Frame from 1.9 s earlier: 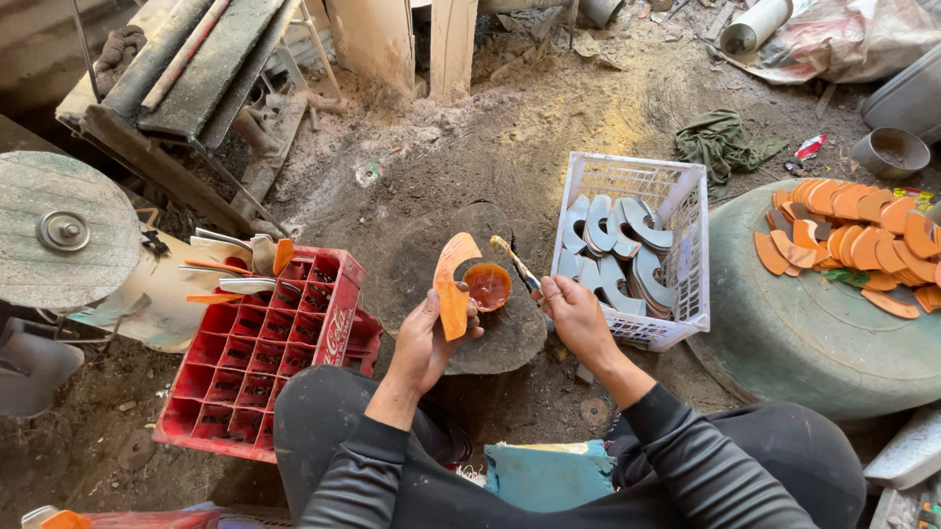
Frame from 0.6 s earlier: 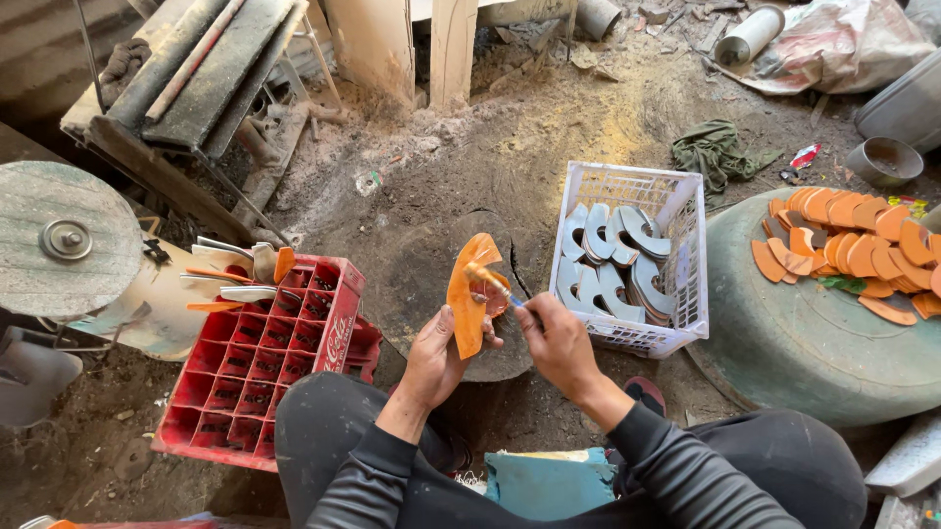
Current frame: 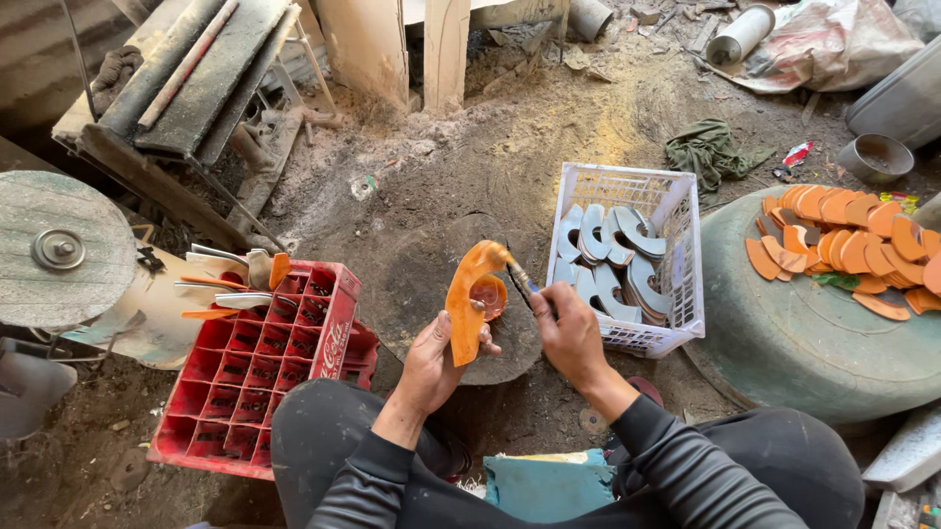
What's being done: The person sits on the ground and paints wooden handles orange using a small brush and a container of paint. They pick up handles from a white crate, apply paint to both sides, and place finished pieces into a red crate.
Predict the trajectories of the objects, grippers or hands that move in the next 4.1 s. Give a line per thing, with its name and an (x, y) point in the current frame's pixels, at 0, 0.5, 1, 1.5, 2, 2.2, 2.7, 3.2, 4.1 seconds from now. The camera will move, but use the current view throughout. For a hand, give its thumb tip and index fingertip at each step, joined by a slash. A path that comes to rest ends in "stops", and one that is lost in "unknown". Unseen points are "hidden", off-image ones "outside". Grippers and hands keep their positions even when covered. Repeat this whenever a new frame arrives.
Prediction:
small paintbrush with blue handle: (522, 278) (526, 269) (484, 311) (485, 308) (507, 294) (497, 309) (500, 303) (484, 325) (475, 333)
curved orange painted handle: (466, 298) (468, 299) (465, 301) (469, 302) (426, 287) (434, 301) (451, 304) (461, 300) (467, 302)
left hand: (440, 311)/(478, 311) (442, 315)/(483, 314) (436, 311)/(474, 317) (440, 313)/(479, 315) (437, 333)/(422, 308) (437, 343)/(420, 314) (445, 344)/(434, 318) (447, 342)/(438, 312) (459, 348)/(445, 323)
right hand: (533, 298)/(540, 305) (538, 294)/(548, 299) (511, 335)/(520, 333) (513, 324)/(523, 323) (524, 307)/(533, 303) (513, 318)/(524, 314) (518, 316)/(523, 310) (514, 329)/(516, 328) (507, 355)/(507, 352)

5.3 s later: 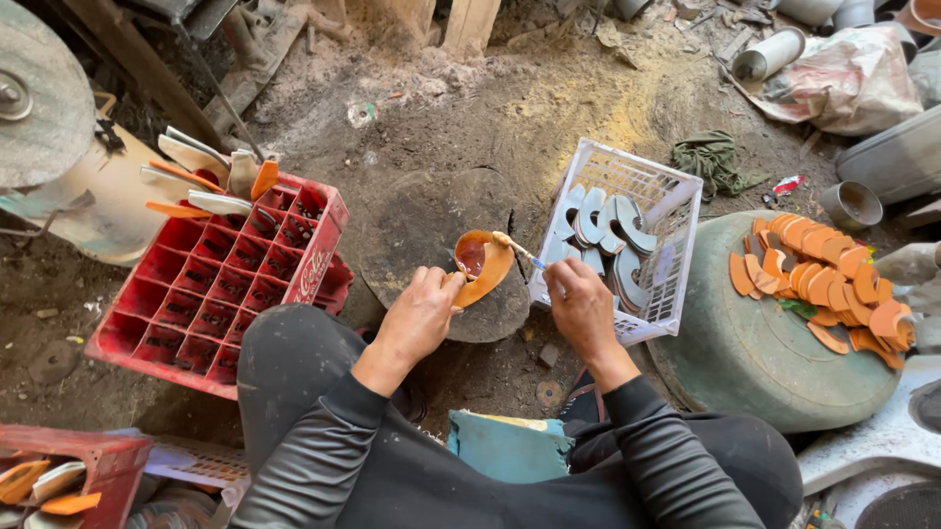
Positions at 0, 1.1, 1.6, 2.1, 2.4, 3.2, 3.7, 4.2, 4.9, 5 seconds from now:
small paintbrush with blue handle: (523, 253) (512, 298) (540, 272) (552, 263) (526, 276) (535, 270) (534, 277) (517, 286) (568, 260) (560, 259)
curved orange painted handle: (490, 270) (491, 269) (494, 273) (495, 274) (492, 273) (501, 278) (494, 275) (492, 265) (426, 233) (364, 220)
left hand: (454, 307)/(461, 277) (461, 307)/(463, 272) (464, 313)/(465, 276) (462, 308)/(464, 273) (462, 310)/(464, 275) (464, 315)/(470, 278) (460, 310)/(465, 275) (462, 306)/(464, 270) (424, 281)/(402, 245) (364, 271)/(299, 208)
right hand: (543, 279)/(548, 279) (544, 322)/(547, 323) (561, 297)/(565, 296) (574, 286)/(577, 285) (547, 301)/(553, 303) (558, 291)/(563, 289) (559, 297)/(565, 300) (543, 310)/(549, 310) (583, 284)/(590, 280) (579, 285)/(586, 279)

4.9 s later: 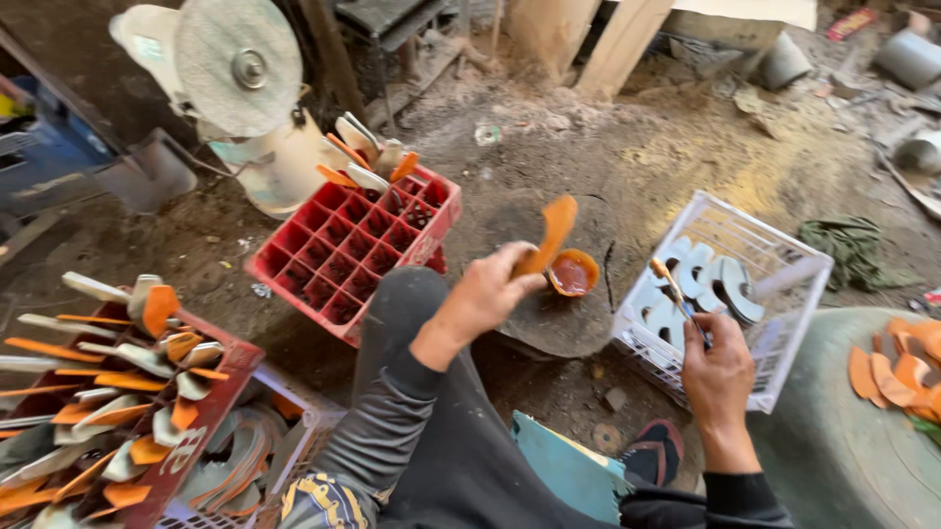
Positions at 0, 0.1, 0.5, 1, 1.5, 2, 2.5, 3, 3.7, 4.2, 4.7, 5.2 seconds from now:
small paintbrush with blue handle: (678, 297) (670, 294) (656, 304) (647, 304) (644, 305) (643, 306) (641, 307) (644, 308) (644, 310) (643, 309) (642, 309) (647, 293)
curved orange painted handle: (551, 238) (501, 217) (367, 191) (363, 192) (351, 186) (352, 188) (351, 185) (354, 187) (355, 187) (353, 186) (352, 185) (355, 196)
left hand: (539, 280)/(527, 245) (491, 259)/(450, 196) (364, 207)/(343, 203) (365, 194)/(345, 204) (378, 192)/(349, 181) (356, 183)/(343, 181) (354, 180)/(337, 185) (353, 181)/(347, 192) (347, 178)/(343, 183) (351, 176)/(335, 183) (355, 179)/(341, 187) (332, 207)/(331, 209)
right hand: (690, 323)/(697, 322) (685, 323)/(694, 320) (670, 326)/(679, 324) (662, 324)/(669, 324) (658, 326)/(665, 324) (656, 326)/(664, 326) (654, 327)/(662, 327) (656, 327)/(665, 325) (656, 330)/(663, 329) (656, 328)/(663, 326) (656, 330)/(664, 328) (665, 318)/(671, 317)

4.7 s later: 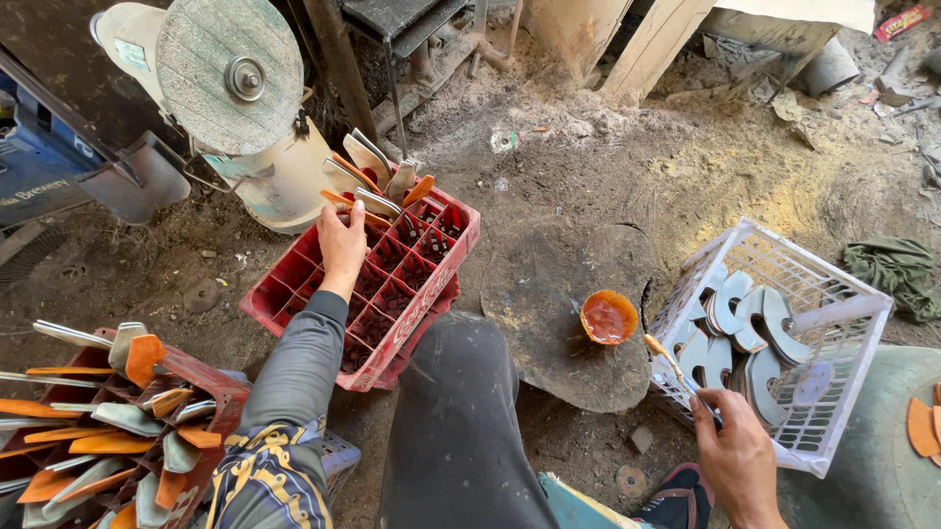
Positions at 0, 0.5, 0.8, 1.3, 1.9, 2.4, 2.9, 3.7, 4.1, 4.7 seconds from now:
small paintbrush with blue handle: (678, 373) (686, 359) (768, 364) (827, 392) (729, 318) (716, 300) (722, 294) (866, 352) (783, 432) (763, 435)
curved orange painted handle: (356, 207) (372, 222) stops
curved gray unpainted handle: hidden hidden hidden hidden hidden hidden hidden (822, 307) (750, 378) (705, 383)
curved gray unpainted handle: hidden hidden hidden hidden hidden hidden hidden (828, 310) (758, 382) (782, 407)
left hand: (359, 204)/(344, 210) (333, 240)/(333, 240) (444, 245)/(445, 235) (704, 326)/(688, 302) (702, 320)/(689, 301) (700, 330)/(685, 309) (702, 334)/(688, 314) (703, 339)/(692, 325) (746, 421)/(754, 429) (712, 385)/(710, 402)
right hand: (694, 401)/(702, 397) (707, 392)/(713, 388) (771, 394)/(776, 391) (818, 408)/(826, 414) (716, 331)/(742, 325) (701, 314)/(726, 322) (714, 312)/(730, 322) (814, 368)/(829, 363) (740, 443)/(743, 425) (756, 446)/(777, 446)

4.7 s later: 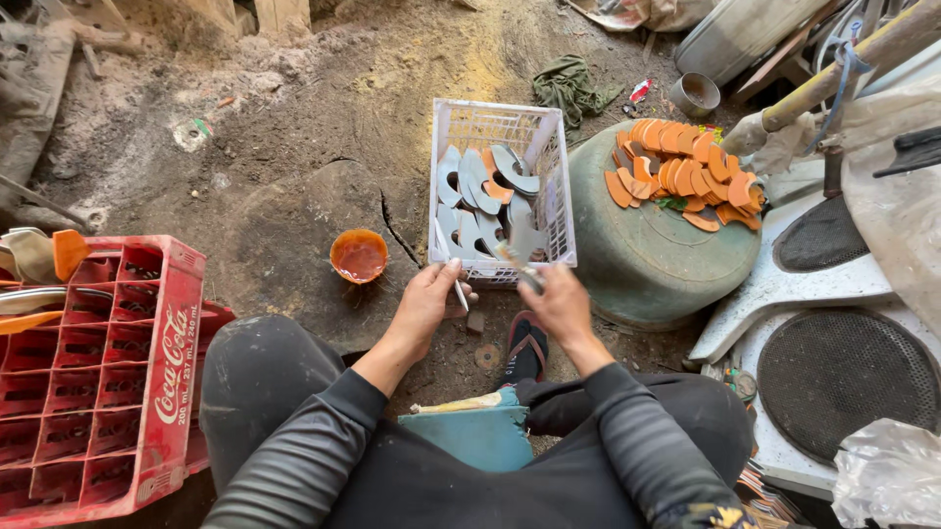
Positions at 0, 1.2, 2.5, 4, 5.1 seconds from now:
small paintbrush with blue handle: (522, 272) (540, 250) (540, 255) (501, 218) (634, 218)
curved gray unpainted handle: (450, 264) (491, 238) (504, 248) (456, 207) (487, 201)
curved gray unpainted handle: (522, 242) (505, 240) (516, 248) (487, 249) (603, 234)
left hand: (453, 264)/(465, 276) (503, 291)/(515, 265) (509, 313)/(514, 275) (470, 271)/(452, 230) (464, 242)/(492, 245)
right hand: (521, 284)/(535, 273) (517, 290)/(509, 267) (528, 283)/(516, 278) (504, 233)/(480, 241) (615, 241)/(588, 242)

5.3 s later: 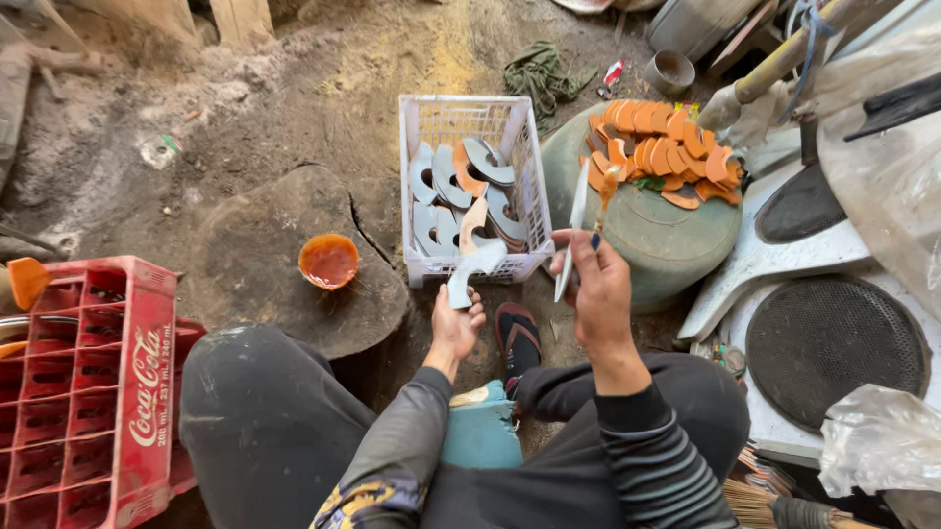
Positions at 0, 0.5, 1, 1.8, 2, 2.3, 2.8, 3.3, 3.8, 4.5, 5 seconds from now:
small paintbrush with blue handle: (601, 210) (612, 219) (578, 224) (529, 260) (538, 261) (535, 267) (546, 256) (515, 265) (537, 251) (517, 255) (477, 218)
curved gray unpainted handle: (472, 269) (461, 276) (489, 252) (457, 273) (447, 262) (439, 250) (487, 281) (474, 283) (502, 308) (490, 299) (216, 222)
curved gray unpainted handle: (573, 223) (575, 229) (554, 240) (504, 279) (509, 277) (494, 287) (501, 274) (477, 278) (504, 304) (493, 295) (215, 219)
left hand: (446, 275)/(473, 280) (475, 289)/(497, 289) (482, 288)/(491, 271) (457, 328)/(437, 302) (448, 317)/(434, 295) (444, 311)/(438, 291) (497, 350)/(479, 310) (496, 362)/(467, 308) (488, 373)/(485, 325) (478, 347)/(492, 332) (227, 250)/(243, 236)
right hand: (584, 238)/(557, 241) (596, 236)/(561, 233) (569, 251)/(541, 248) (520, 290)/(489, 279) (528, 293)/(493, 283) (514, 303)/(492, 295) (518, 287)/(523, 291) (487, 305)/(495, 283) (539, 275)/(509, 279) (508, 282)/(493, 289) (494, 237)/(489, 229)

